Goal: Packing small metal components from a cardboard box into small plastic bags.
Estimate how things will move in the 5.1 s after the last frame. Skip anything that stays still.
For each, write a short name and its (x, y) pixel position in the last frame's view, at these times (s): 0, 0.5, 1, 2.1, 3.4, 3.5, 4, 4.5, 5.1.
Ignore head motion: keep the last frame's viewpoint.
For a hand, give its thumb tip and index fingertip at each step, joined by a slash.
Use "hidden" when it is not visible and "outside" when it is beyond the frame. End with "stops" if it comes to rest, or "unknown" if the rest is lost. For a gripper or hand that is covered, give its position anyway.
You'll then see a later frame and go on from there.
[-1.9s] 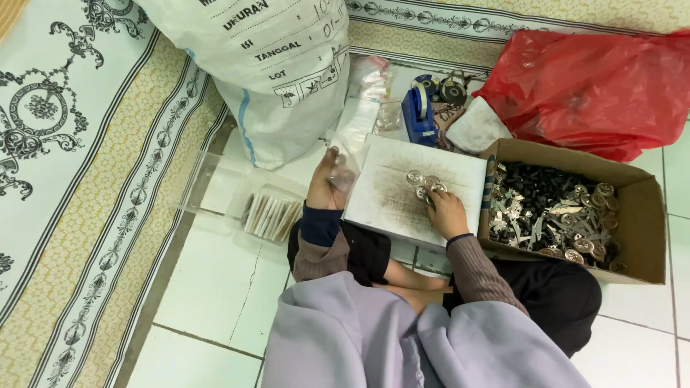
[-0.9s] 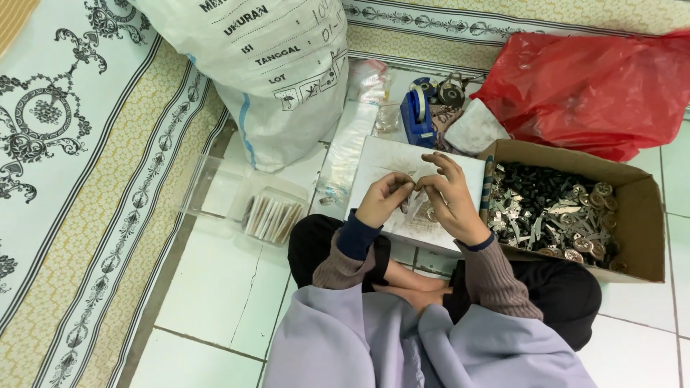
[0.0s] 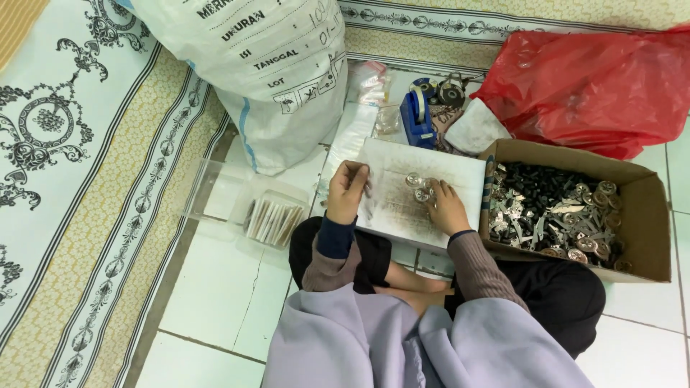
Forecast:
clear plastic bag: (367, 192) (391, 197) (415, 203) (370, 188) (369, 182) (366, 187) (390, 193) (416, 203) (394, 197)
round silver metal component: (442, 187) (449, 186) (426, 181) hidden hidden hidden hidden hidden hidden
left hand: (365, 167)/(368, 172) (379, 170)/(380, 172) (408, 177)/(408, 177) (356, 168)/(359, 169) (358, 167)/(356, 167) (351, 160)/(354, 161) (374, 171)/(375, 172) (413, 182)/(412, 182) (375, 172)/(375, 172)
right hand: (427, 204)/(431, 180) (433, 188)/(440, 175) (412, 178)/(419, 165) (413, 205)/(416, 198) (425, 185)/(426, 174) (421, 201)/(425, 188) (422, 202)/(424, 195) (424, 186)/(432, 180) (441, 200)/(439, 186)

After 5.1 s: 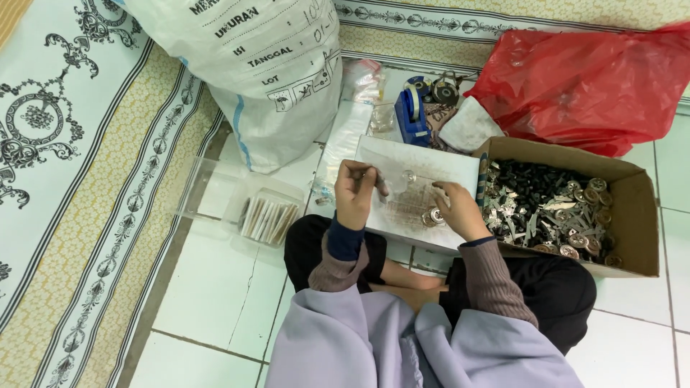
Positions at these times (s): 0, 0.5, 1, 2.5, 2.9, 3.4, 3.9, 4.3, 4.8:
clear plastic bag: (389, 194) (363, 193) (411, 201) (380, 204) (409, 206) (422, 211) (425, 213) stops
round silver metal component: (437, 214) (438, 214) (425, 189) hidden hidden hidden hidden hidden hidden
round silver metal component: (428, 219) (428, 219) (428, 219) (431, 219) (454, 193) (434, 194) (436, 188) (444, 187) (439, 201)
left hand: (371, 169)/(371, 169) (352, 166)/(353, 167) (407, 186)/(406, 185) (368, 183)/(368, 184) (387, 185)/(386, 185) (413, 191)/(412, 190) (418, 194)/(419, 194) stops
right hand: (437, 197)/(435, 183) (432, 224)/(437, 207) (426, 192)/(436, 176) (425, 225)/(432, 216) (444, 191)/(447, 186) (429, 197)/(430, 187) (430, 192)/(438, 174) (441, 188)/(450, 173) (436, 208)/(442, 191)

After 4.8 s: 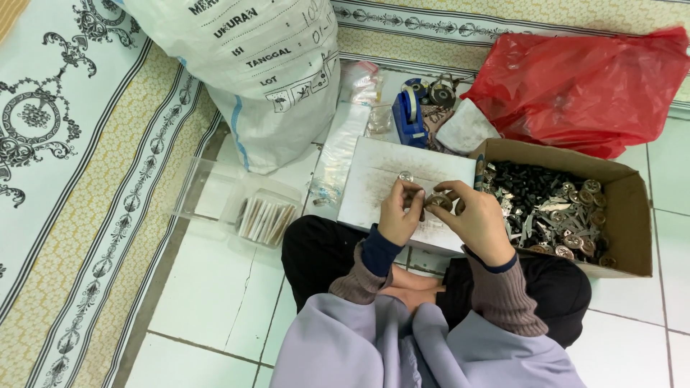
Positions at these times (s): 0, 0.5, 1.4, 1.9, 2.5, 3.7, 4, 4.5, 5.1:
clear plastic bag: (428, 213) (434, 209) (362, 199) (374, 196) (405, 200) (384, 195) (394, 207) (403, 203) (400, 205)
round silver metal component: (404, 177) (404, 177) (404, 177) (404, 177) hidden (412, 191) (427, 188) (424, 189) hidden
round silver metal component: (438, 202) (453, 184) (436, 192) (442, 198) (418, 197) hidden hidden hidden hidden
left hand: (419, 192)/(419, 192) (422, 192)/(422, 192) (345, 167)/(344, 165) (360, 169)/(358, 171) (397, 183)/(396, 181) (368, 176)/(367, 177) (381, 186)/(382, 167) (387, 182)/(386, 184) (377, 175)/(379, 177)
right hand: (435, 208)/(441, 192) (446, 188)/(451, 196) (437, 190)/(440, 178) (436, 205)/(442, 189) (418, 201)/(421, 184) (411, 198)/(417, 183) (428, 189)/(428, 186) (434, 185)/(426, 179) (405, 220)/(434, 164)

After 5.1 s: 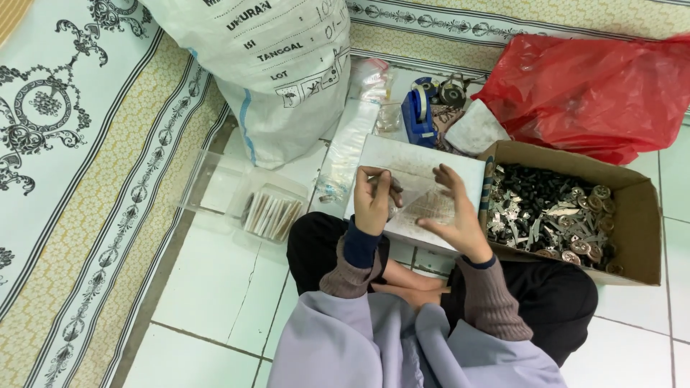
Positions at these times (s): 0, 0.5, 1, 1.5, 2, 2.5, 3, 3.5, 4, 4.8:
clear plastic bag: (408, 205) (416, 178) (443, 166) (475, 165) (415, 177) (421, 210) (418, 205) (422, 195) (428, 191) (435, 188)
left hand: (385, 173)/(387, 176) (404, 197)/(398, 179) (419, 211)/(420, 205) (417, 195)/(421, 192) (413, 208)/(410, 205) (414, 206)/(416, 206) (404, 196)/(375, 174) (425, 226)/(424, 205) stops
right hand: (412, 220)/(443, 164) (412, 198)/(406, 192) (465, 195)/(453, 190) (435, 211)/(433, 200) (438, 209)/(431, 200) (434, 214)/(427, 212) (432, 203)/(438, 192) (436, 181)/(444, 175) (449, 155)/(448, 151) (460, 143)/(466, 138)

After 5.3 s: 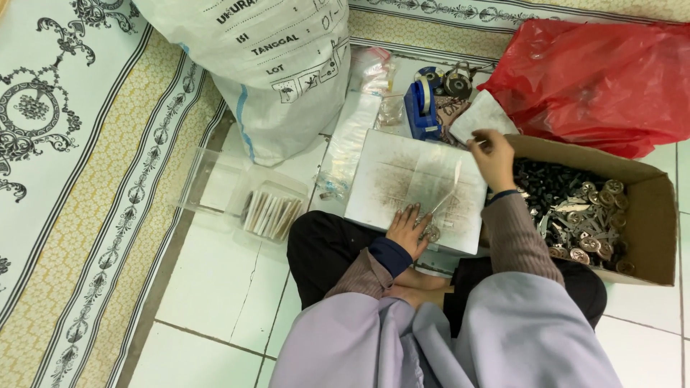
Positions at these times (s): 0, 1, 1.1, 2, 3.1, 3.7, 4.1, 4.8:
left hand: (430, 233)/(432, 212) (419, 157)/(410, 141) (417, 158)/(410, 140) (416, 160)/(431, 140) (424, 166)/(431, 155) (426, 164)/(428, 157) (421, 159)/(424, 145) (420, 162)/(422, 155)
right hand: (469, 139)/(475, 133) (440, 165)/(460, 144) (446, 157)/(465, 139) (453, 165)/(450, 164) (457, 166)/(456, 165) (448, 165)/(452, 161) (450, 170)/(452, 159) (454, 163)/(457, 156)

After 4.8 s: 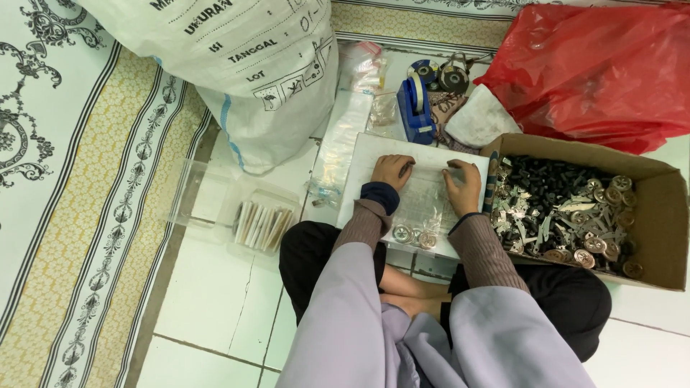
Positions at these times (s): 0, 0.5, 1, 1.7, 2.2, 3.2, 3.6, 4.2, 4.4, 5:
left hand: (411, 167)/(413, 160) (412, 172)/(410, 168) (411, 170)/(413, 165) (409, 175)/(410, 169) (410, 180)/(410, 176) (409, 188)/(406, 177) (402, 196)/(403, 193) (406, 198)/(407, 188) (403, 199)/(406, 196) (405, 205)/(404, 194)
right hand: (445, 169)/(449, 161) (443, 174)/(442, 171) (444, 177)/(440, 173) (441, 179)/(441, 174) (436, 184)/(440, 180) (438, 192)/(441, 179) (438, 200)/(437, 195) (433, 203)/(436, 197) (434, 205)/(435, 201) (428, 210)/(432, 200)

